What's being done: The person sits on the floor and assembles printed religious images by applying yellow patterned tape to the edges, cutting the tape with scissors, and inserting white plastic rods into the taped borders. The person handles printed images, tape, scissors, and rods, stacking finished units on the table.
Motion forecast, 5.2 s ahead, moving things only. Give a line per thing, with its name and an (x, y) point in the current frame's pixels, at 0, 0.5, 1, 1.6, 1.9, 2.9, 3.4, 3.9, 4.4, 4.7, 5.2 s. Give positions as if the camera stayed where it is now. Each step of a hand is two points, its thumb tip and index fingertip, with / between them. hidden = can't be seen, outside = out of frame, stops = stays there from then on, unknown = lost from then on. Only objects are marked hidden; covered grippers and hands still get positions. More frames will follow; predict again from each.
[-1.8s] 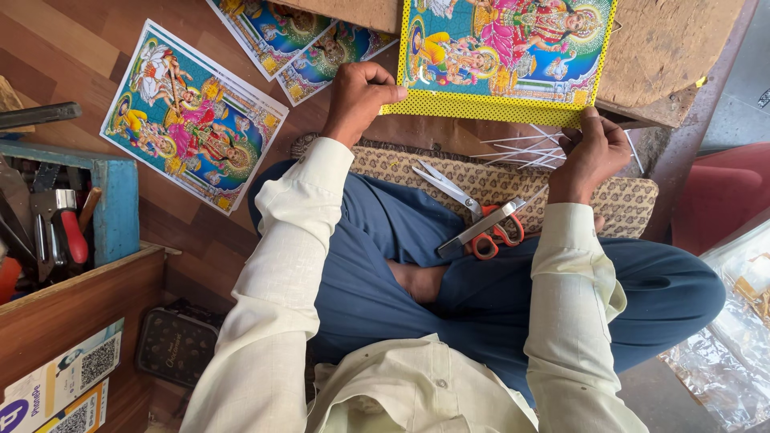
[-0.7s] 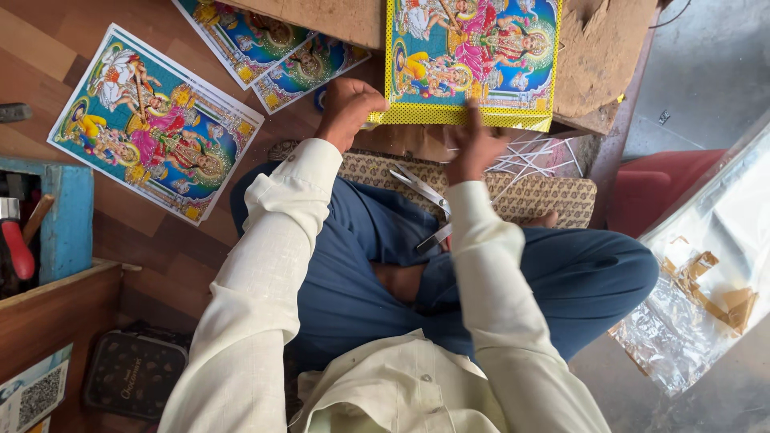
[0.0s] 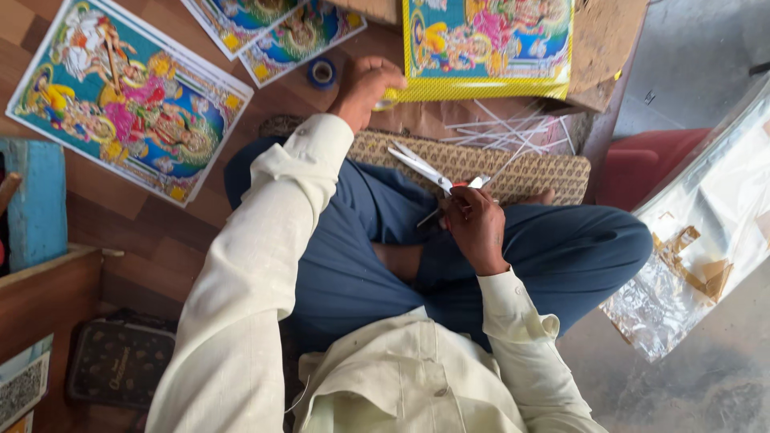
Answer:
deity picture board with yellow taped border: (487, 26) (487, 26) (487, 26) (487, 26) (487, 26) (487, 26) outside outside outside (471, 51) (512, 69)
yellow patterned tape roll: (385, 99) (378, 97) (381, 90) (377, 79) (377, 74) outside outside stops
orange-handled scissors: (448, 186) (441, 184) (424, 275) (398, 142) (399, 130) (415, 200) (423, 194) stops
metal stapler: (457, 200) (446, 198) (439, 175) stops
left hand: (402, 81)/(400, 81) (395, 73)/(395, 77) (399, 68)/(395, 72) (394, 55)/(389, 65) (393, 50)/(385, 61) outside (438, 62)/(399, 18) (467, 92)/(419, 39) (459, 28)/outside (439, 37)/outside (434, 30)/(432, 12)
right hand: (450, 201)/(453, 189) (450, 211)/(465, 192) (429, 286)/(416, 278) (398, 147)/(390, 158) (395, 143)/(388, 133) (418, 208)/(415, 202) (499, 78)/(485, 73) (490, 40)/(487, 36) (573, 52)/(582, 25) (518, 63)/(511, 48) (576, 111)/(598, 75)

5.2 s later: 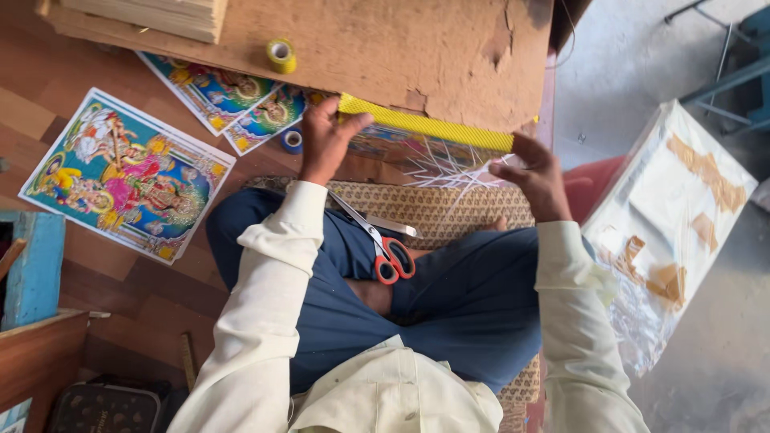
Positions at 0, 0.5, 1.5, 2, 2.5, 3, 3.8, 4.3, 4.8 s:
deity picture board with yellow taped border: (427, 136) (417, 141) (400, 134) (395, 133) (409, 137) (417, 138) (415, 146) (418, 147) (411, 143)
left hand: (368, 114)/(365, 102) (354, 104)/(356, 108) (360, 102)/(354, 125) (360, 100)/(351, 126) (411, 146)/(418, 130) (405, 136)/(411, 130) (400, 141)/(408, 132) (361, 126)/(350, 114) (335, 118)/(334, 102)
right hand: (496, 162)/(509, 133) (499, 137)/(497, 143) (430, 126)/(440, 128) (429, 120)/(442, 128) (424, 117)/(435, 126) (426, 143)/(426, 126) (423, 153)/(419, 134) (490, 155)/(493, 148) (492, 144)/(482, 138)

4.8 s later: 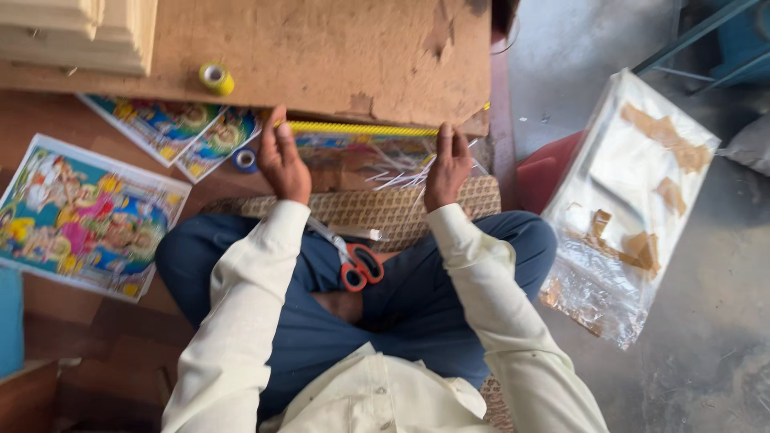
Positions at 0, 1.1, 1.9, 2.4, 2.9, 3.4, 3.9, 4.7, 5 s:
deity picture board with yellow taped border: (363, 142) (365, 139) (375, 123) (369, 139) (355, 107) (347, 104) (344, 94) stops
bunch of thin white strips: (407, 171) (407, 171) (407, 171) (407, 171) (407, 171) (407, 171) (407, 171) (419, 173) (430, 173)
single thin white strip: hidden hidden hidden (397, 231) (397, 231) (397, 240) (400, 239) (424, 229) (418, 243)
left hand: (283, 127)/(280, 111) (279, 119)/(285, 99) (279, 93)/(282, 83) (256, 71)/(270, 77) (277, 76)/(271, 93) (276, 134)/(283, 136) (278, 135)/(268, 137) (398, 251)/(395, 243) (392, 247)/(392, 248)
right hand: (447, 131)/(438, 127) (454, 125)/(436, 124) (437, 120)/(440, 111) (447, 160)/(436, 155) (432, 145)/(427, 155) (421, 196)/(420, 198) (455, 165)/(459, 148) (433, 186)/(428, 152) (435, 179)/(432, 175)

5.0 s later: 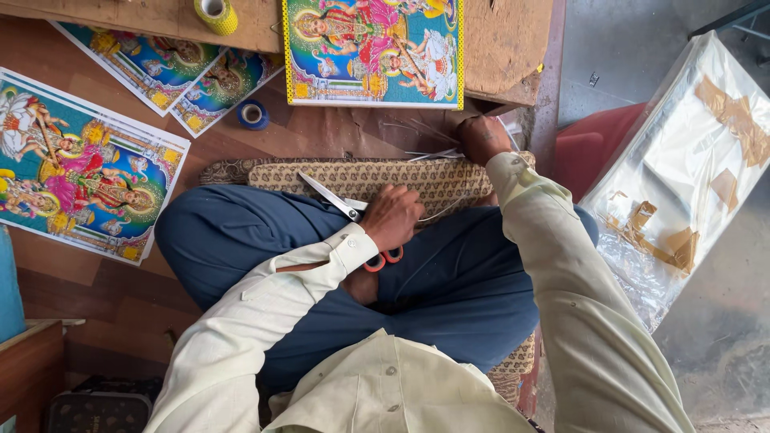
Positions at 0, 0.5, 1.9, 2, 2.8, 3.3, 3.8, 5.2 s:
deity picture board with yellow taped border: (373, 40) (373, 40) (373, 40) (373, 40) (388, 25) (385, 34) (385, 36) (385, 41)
yellow patterned tape roll: (217, 13) (217, 13) (217, 13) (217, 13) (217, 13) (217, 13) (217, 13) (350, 99)
bunch of thin white strips: (463, 140) (520, 136) (606, 79) (597, 68) stops
single thin white strip: (438, 213) (435, 189) hidden hidden hidden hidden hidden hidden
left hand: (412, 218)/(412, 219) (411, 193)/(405, 192) (308, 125)/(298, 116) (306, 121)/(280, 97) (316, 83)/(319, 85) (301, 87)/(299, 102) (212, 28)/(193, 25) (340, 119)/(336, 102)
right hand: (463, 143)/(460, 138) (517, 139)/(529, 131) (596, 92)/(651, 101) (566, 86)/(588, 91) (479, 86)/(475, 85) (501, 76)/(498, 85) (467, 97)/(471, 75) (434, 126)/(426, 128)

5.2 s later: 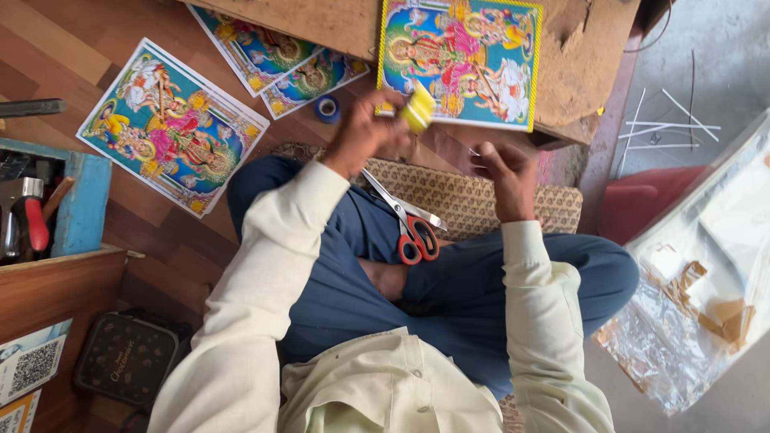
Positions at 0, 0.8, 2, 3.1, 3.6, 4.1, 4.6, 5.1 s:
deity picture board with yellow taped border: (458, 63) (458, 63) (453, 84) (457, 80) (458, 84) (456, 82) (458, 80) (463, 70)
yellow patterned tape roll: (416, 108) (436, 162) (357, 130) (360, 130) (358, 121) (358, 121) (362, 137) (376, 131)
left hand: (403, 126)/(402, 111) (439, 173)/(434, 166) (376, 130)/(365, 122) (380, 131)/(371, 121) (380, 120)/(370, 119) (378, 120)/(370, 121) (378, 120)/(374, 119) (382, 120)/(385, 121)
right hand: (487, 148)/(479, 150) (453, 159)/(448, 162) (532, 142)/(526, 148) (531, 137)/(532, 135) (532, 135)/(533, 134) (531, 136)/(532, 134) (537, 132)/(537, 133) (394, 114)/(408, 112)

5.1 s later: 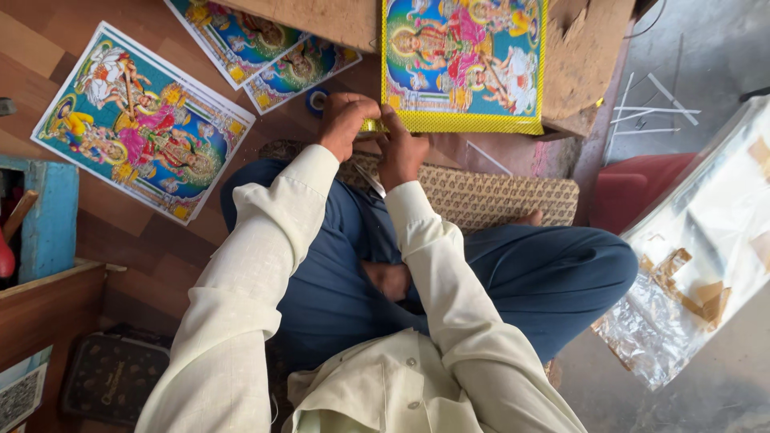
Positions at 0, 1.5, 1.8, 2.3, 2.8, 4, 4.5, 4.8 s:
deity picture board with yellow taped border: (463, 60) (476, 56) (476, 56) (476, 56) (476, 56) (491, 78) (469, 98) (451, 96)
yellow patterned tape roll: (371, 124) (386, 125) (384, 126) (375, 124) (338, 3) (329, 2) stops
orange-handled scissors: (373, 184) (404, 184) (406, 182) (403, 186) (410, 213) (414, 217) stops
left hand: (376, 111)/(378, 112) (397, 106)/(394, 108) (396, 106)/(397, 109) (386, 102)/(387, 105) (347, 11)/outside (434, 113)/(432, 121) (432, 92)/(383, 18) (415, 86)/(404, 60)
right hand: (389, 106)/(402, 102) (401, 193)/(389, 188) (400, 191)/(393, 180) (387, 200)/(390, 181) (421, 249)/(414, 219) (509, 112)/(509, 100) (503, 109)/(515, 82) (476, 108)/(480, 81)

